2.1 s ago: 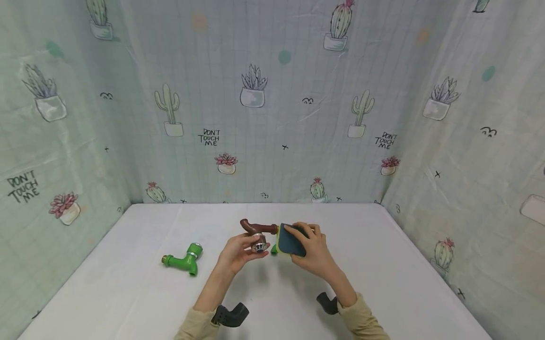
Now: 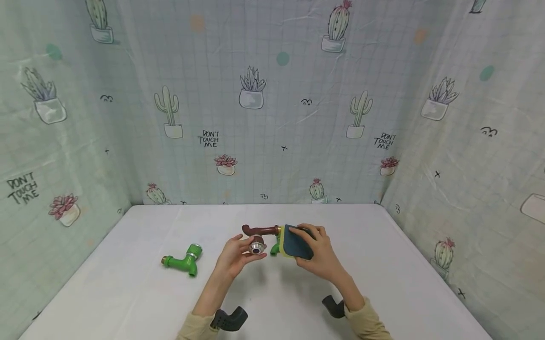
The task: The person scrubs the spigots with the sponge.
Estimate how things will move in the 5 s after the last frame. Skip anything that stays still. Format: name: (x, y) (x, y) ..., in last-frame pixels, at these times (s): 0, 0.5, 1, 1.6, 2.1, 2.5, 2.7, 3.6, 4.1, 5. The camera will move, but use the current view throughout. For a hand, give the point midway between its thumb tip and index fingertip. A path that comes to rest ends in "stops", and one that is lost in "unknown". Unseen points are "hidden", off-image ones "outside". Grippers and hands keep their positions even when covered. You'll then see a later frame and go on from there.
brown spigot: (258, 234) (265, 241) (269, 247) (276, 251) (276, 261) (271, 244) (270, 241) (268, 257) (266, 254) (263, 249)
blue and yellow sponge: (295, 242) (294, 235) (290, 238) (296, 228) (291, 230) (296, 234) (290, 240) stops
left hand: (246, 236) (264, 241) (269, 245) (274, 251) (275, 258) (270, 241) (270, 240) (267, 245) (263, 244) (258, 239)
right hand: (290, 243) (290, 237) (285, 242) (291, 231) (287, 232) (289, 235) (285, 240) (284, 239) (284, 242) (282, 246)

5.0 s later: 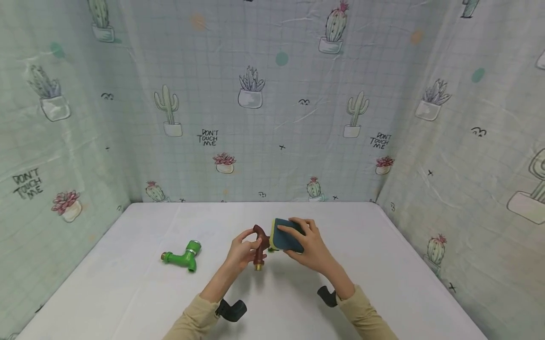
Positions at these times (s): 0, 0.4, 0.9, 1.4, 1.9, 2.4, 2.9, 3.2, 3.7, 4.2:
blue and yellow sponge: (287, 235) (285, 245) (292, 249) (291, 235) (289, 230) (297, 230) (285, 233) (292, 232) (288, 227) (293, 231)
left hand: (256, 235) (255, 236) (245, 229) (257, 235) (269, 242) (263, 241) (263, 236) (262, 237) (261, 234) (259, 238)
right hand: (279, 242) (278, 251) (287, 254) (285, 242) (284, 234) (290, 235) (279, 238) (284, 237) (282, 230) (288, 235)

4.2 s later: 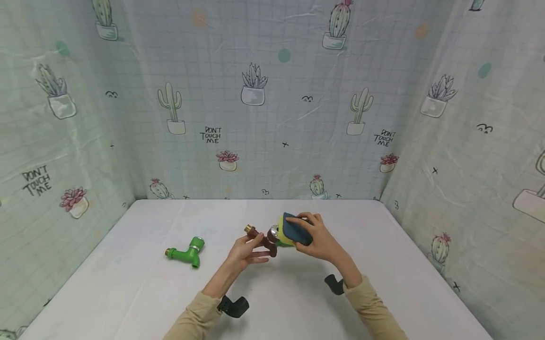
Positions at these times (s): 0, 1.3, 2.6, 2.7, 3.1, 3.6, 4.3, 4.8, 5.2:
brown spigot: (267, 241) (256, 232) (257, 234) (257, 234) (248, 231) stops
green spigot: (189, 255) (189, 255) (189, 255) (189, 255) (189, 255) (189, 255) (192, 254) (194, 252) (225, 238)
blue and yellow sponge: (295, 230) (311, 227) (309, 230) (308, 231) (305, 232) (304, 236) (301, 237) (302, 239) (295, 241)
left hand: (261, 236) (245, 223) unknown
right hand: (289, 232) (306, 228) (302, 233) (301, 234) (298, 236) (296, 240) (293, 240) (294, 243) (287, 244)

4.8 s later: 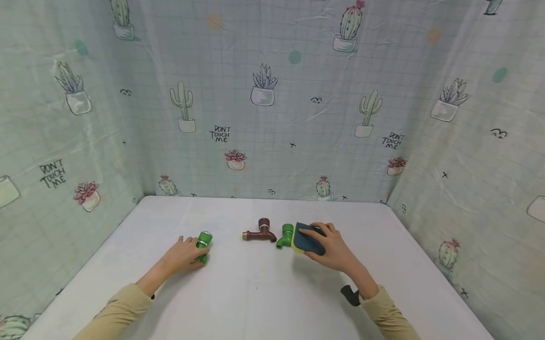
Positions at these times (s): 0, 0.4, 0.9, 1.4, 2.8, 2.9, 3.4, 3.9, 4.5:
green spigot: (202, 248) (234, 236) (266, 233) (270, 240) (270, 243) (268, 242) (267, 240) (269, 241) (268, 235)
blue and yellow sponge: (308, 239) (302, 241) (290, 238) (292, 241) (298, 232) (301, 228) (299, 230) (291, 232) (294, 242)
left hand: (203, 259) (236, 245) (263, 234) (269, 232) (263, 232) (261, 232) (260, 230) (262, 229) (258, 227)
right hand: (301, 243) (293, 244) (282, 241) (284, 244) (292, 236) (294, 235) (293, 235) (282, 235) (284, 248)

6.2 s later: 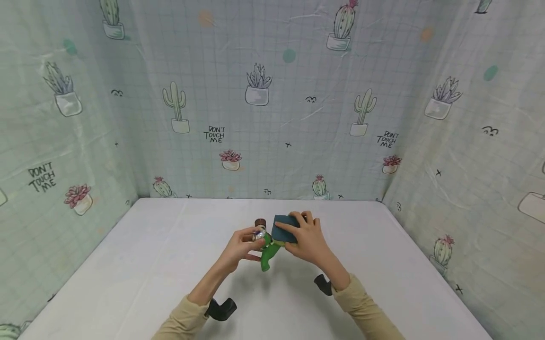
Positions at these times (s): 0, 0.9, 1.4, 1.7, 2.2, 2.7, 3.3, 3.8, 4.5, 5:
green spigot: (267, 249) (270, 236) (267, 233) (265, 232) (275, 240) (275, 242) (268, 236) (263, 233) (261, 238) (256, 229)
blue and yellow sponge: (286, 230) (304, 227) (299, 234) (285, 237) (296, 220) (296, 224) (287, 231) (283, 249) (292, 232) (292, 237)
left hand: (262, 236) (258, 231) (253, 229) (259, 229) (261, 237) (262, 238) (254, 227) (250, 230) (258, 240) (253, 232)
right hand: (279, 233) (296, 230) (290, 240) (278, 240) (288, 224) (290, 229) (283, 238) (277, 256) (285, 236) (284, 241)

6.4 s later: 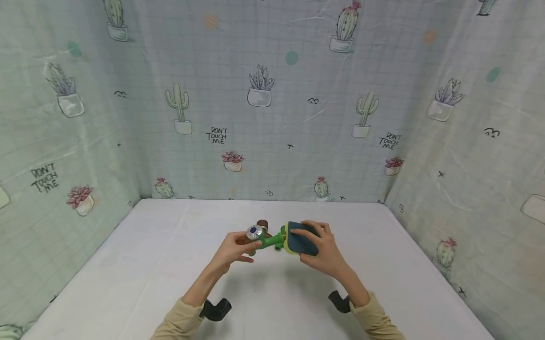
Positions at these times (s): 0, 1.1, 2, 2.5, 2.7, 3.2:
green spigot: (265, 241) (253, 246) (258, 234) (262, 243) stops
blue and yellow sponge: (301, 239) (297, 256) (290, 260) (287, 239) (298, 237) (286, 236)
left hand: (259, 245) (252, 236) (256, 230) (264, 236) stops
right hand: (295, 243) (292, 264) (283, 263) (282, 244) (291, 241) (281, 240)

